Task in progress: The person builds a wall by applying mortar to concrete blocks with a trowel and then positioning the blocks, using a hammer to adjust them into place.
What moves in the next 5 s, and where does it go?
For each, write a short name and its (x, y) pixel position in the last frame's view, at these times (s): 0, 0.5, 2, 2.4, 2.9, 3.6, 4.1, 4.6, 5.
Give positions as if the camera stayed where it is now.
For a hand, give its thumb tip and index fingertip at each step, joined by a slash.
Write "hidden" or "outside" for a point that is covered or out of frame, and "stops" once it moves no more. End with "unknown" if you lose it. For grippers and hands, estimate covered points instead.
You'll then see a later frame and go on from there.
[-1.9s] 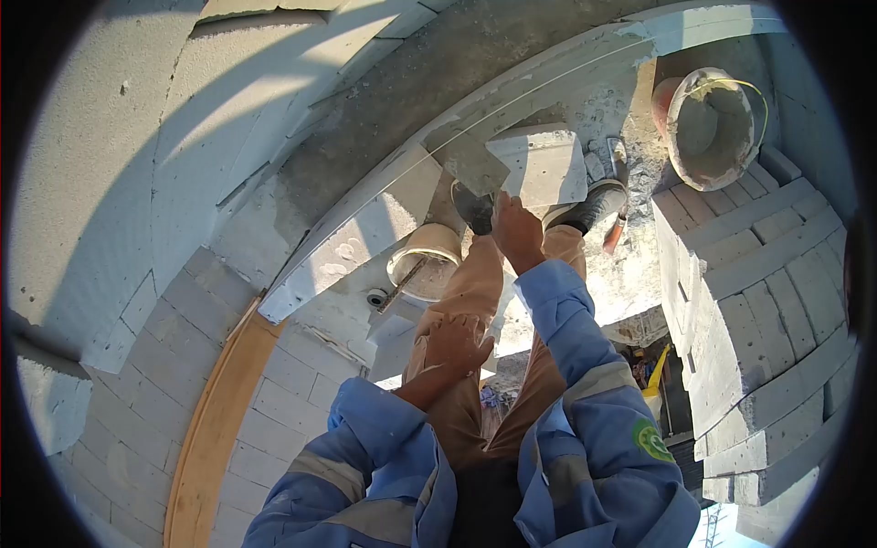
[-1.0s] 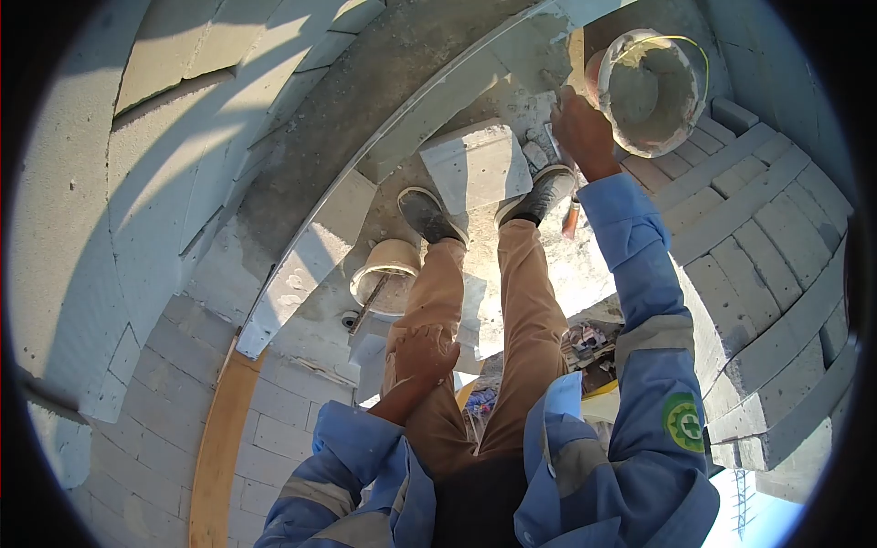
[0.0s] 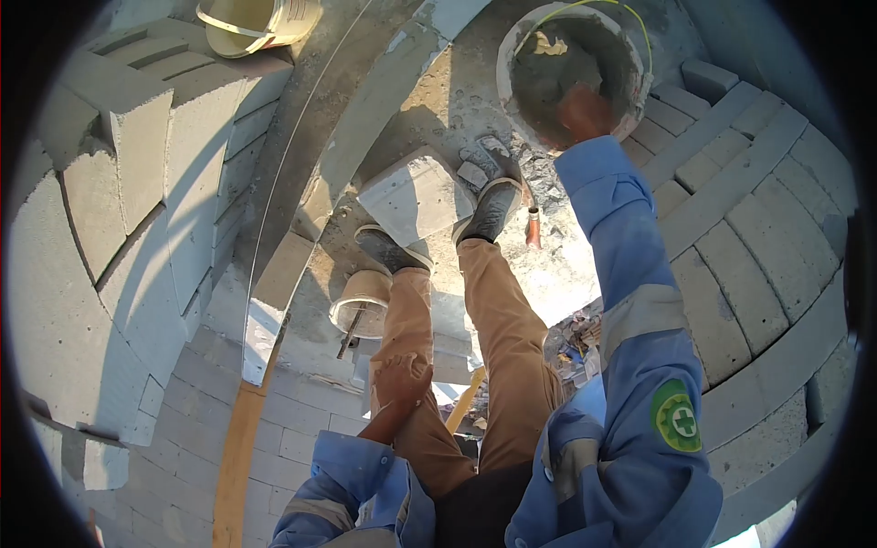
mortar trowel: (575, 75) (556, 88) (467, 45) (477, 20) (418, 107) (409, 106) (446, 65) (579, 80) (565, 104)
left hand: (429, 368)/(411, 356) (397, 380)/(376, 362) (374, 358)/(359, 341) (387, 361)/(371, 342) (384, 359)/(368, 341) (380, 362)/(364, 342) (384, 362)/(368, 342) (413, 366)/(393, 350) (441, 381)/(423, 370)
right hand: (564, 102)/(573, 99) (534, 145)/(543, 140) (491, 95)/(512, 89) (505, 66)/(526, 58) (454, 153)/(469, 141) (442, 144)/(455, 131) (476, 110)/(490, 102) (567, 115)/(579, 115) (548, 169)/(556, 160)

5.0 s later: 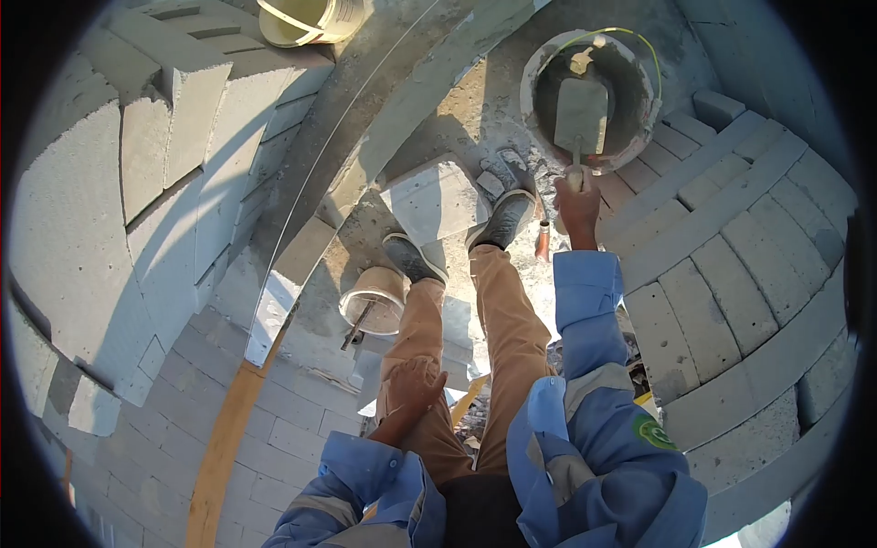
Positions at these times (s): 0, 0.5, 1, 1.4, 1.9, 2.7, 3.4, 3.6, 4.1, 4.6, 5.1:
mortar trowel: (580, 123) (333, 268) (274, 330) (282, 332) (280, 307) (300, 273) (296, 291) (304, 271) (270, 308) (294, 287) (273, 312)
left hand: (443, 373)/(426, 362) (430, 391)/(412, 371) (421, 395)/(406, 375) stops
right hand: (560, 181)/(568, 173) (386, 284)/(389, 265) (346, 333)/(347, 316) (353, 344)/(359, 328) (332, 324)/(343, 304) (352, 288)/(361, 266) (360, 310)/(364, 291) (363, 292)/(370, 272) (341, 325)/(347, 305) (354, 309)/(362, 289) (343, 332)/(348, 310)

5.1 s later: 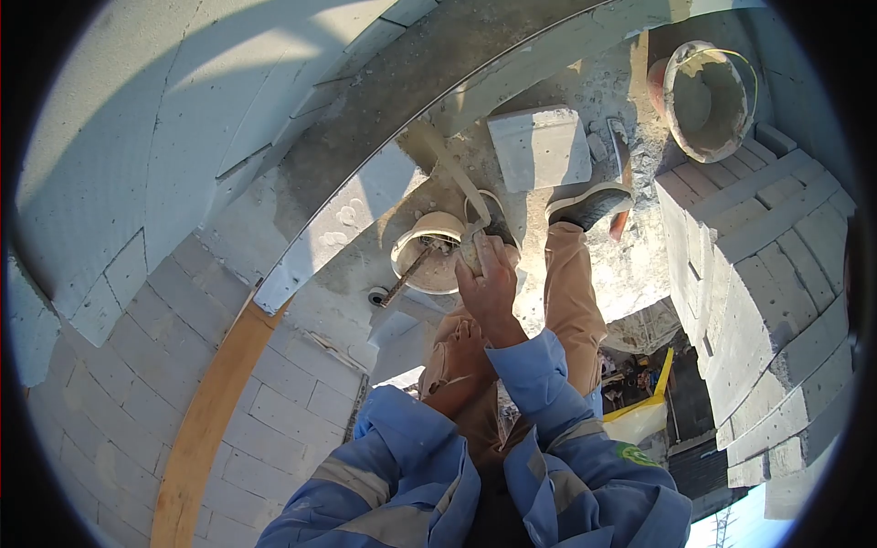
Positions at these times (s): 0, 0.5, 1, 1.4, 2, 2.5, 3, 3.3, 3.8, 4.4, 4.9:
mortar trowel: (454, 169) (592, 181) (690, 90) (685, 106) (501, 133) (449, 168) (429, 181) (595, 175) (702, 82) stops
left hand: (504, 351)/(487, 322) (506, 355)/(488, 334) (525, 349)/(504, 335) (536, 345)/(511, 330) (517, 349)/(496, 332) (505, 351)/(485, 330) (487, 354)/(468, 338) (505, 349)/(486, 332) (483, 373)/(469, 337) (736, 377)/(696, 358) unknown
right hand: (457, 259)/(471, 230) (567, 252)/(585, 236) (681, 105)/(687, 114) (690, 145)/(685, 139) (529, 201)/(530, 176) (464, 238)/(471, 213) (450, 259)/(458, 234) (572, 252)/(598, 235) (657, 335)/(668, 310) (715, 496)/(714, 490) unknown

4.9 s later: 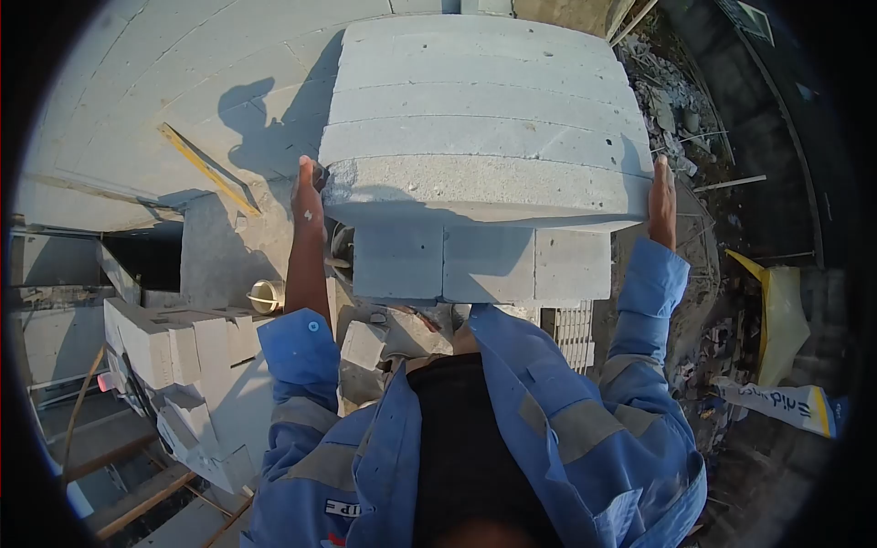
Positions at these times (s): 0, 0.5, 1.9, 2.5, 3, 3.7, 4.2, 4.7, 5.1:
long light-grey concrete block: (486, 189) (472, 220) (397, 335) (320, 428) (312, 428) (279, 370) (297, 325) (292, 326) (286, 328)
left hand: (304, 162)/(315, 167) (328, 180)/(332, 186) (255, 372)/(267, 342) (267, 466)/(269, 443) (296, 481)/(300, 467) (283, 433)/(270, 419) (312, 379)/(294, 373) stops
right hand: (665, 162)/(659, 173) (584, 200)/(627, 186) (643, 327)/(615, 275) (353, 390)/(373, 361) (311, 365)/(317, 343) (301, 293)/(290, 287) (310, 251)/(292, 252) (301, 257)/(286, 262) (301, 260)/(286, 264)

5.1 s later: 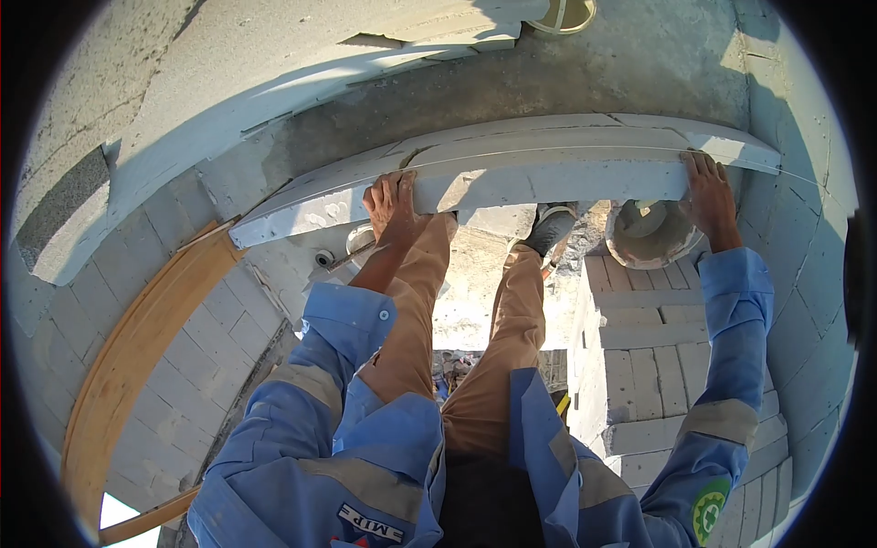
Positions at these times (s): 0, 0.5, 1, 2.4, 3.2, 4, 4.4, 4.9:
small mortar-stained white bucket: (362, 244) (362, 244) (362, 244) (362, 244) hidden (402, 270) (443, 259) (473, 267)
left hand: (428, 213)/(413, 171) (426, 211)/(411, 169) (424, 210)/(411, 167) (444, 262)/(435, 212) (398, 269)/(393, 231) (428, 271)/(436, 248) (423, 266)/(429, 243) (419, 274)/(420, 252)

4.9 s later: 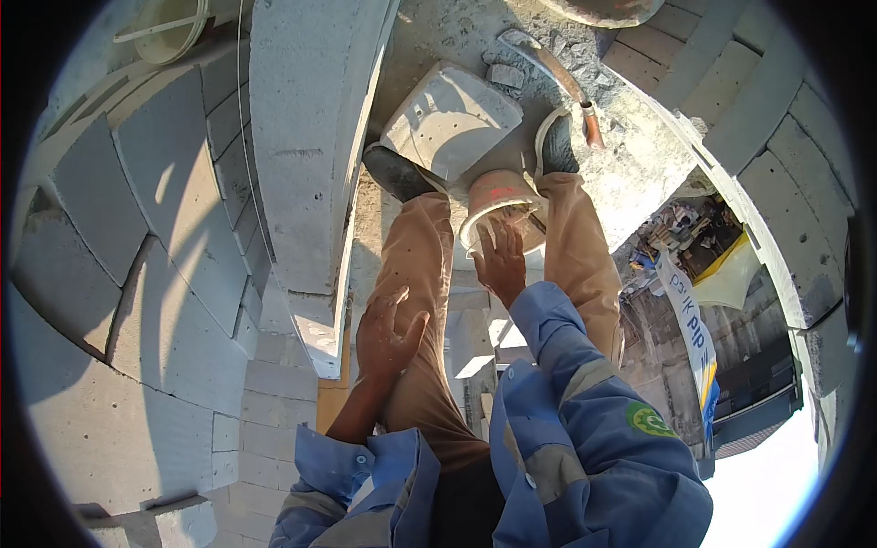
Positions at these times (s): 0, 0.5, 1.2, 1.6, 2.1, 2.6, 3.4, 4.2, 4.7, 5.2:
long light-grey concrete block: (308, 130) (308, 130) (308, 130) (309, 49) (302, 81) (308, 51) (321, 3) outside outside outside
claw hammer: hidden hidden (538, 264) outside hidden hidden hidden hidden hidden hidden
left hand: (422, 316)/(403, 293) (433, 320)/(412, 295) (306, 274)/(306, 307) (278, 265)/(305, 309) (277, 257)/(302, 314) unknown
right hand: (476, 256)/(488, 228) (520, 236)/(524, 229) (520, 307)/(515, 319) unknown

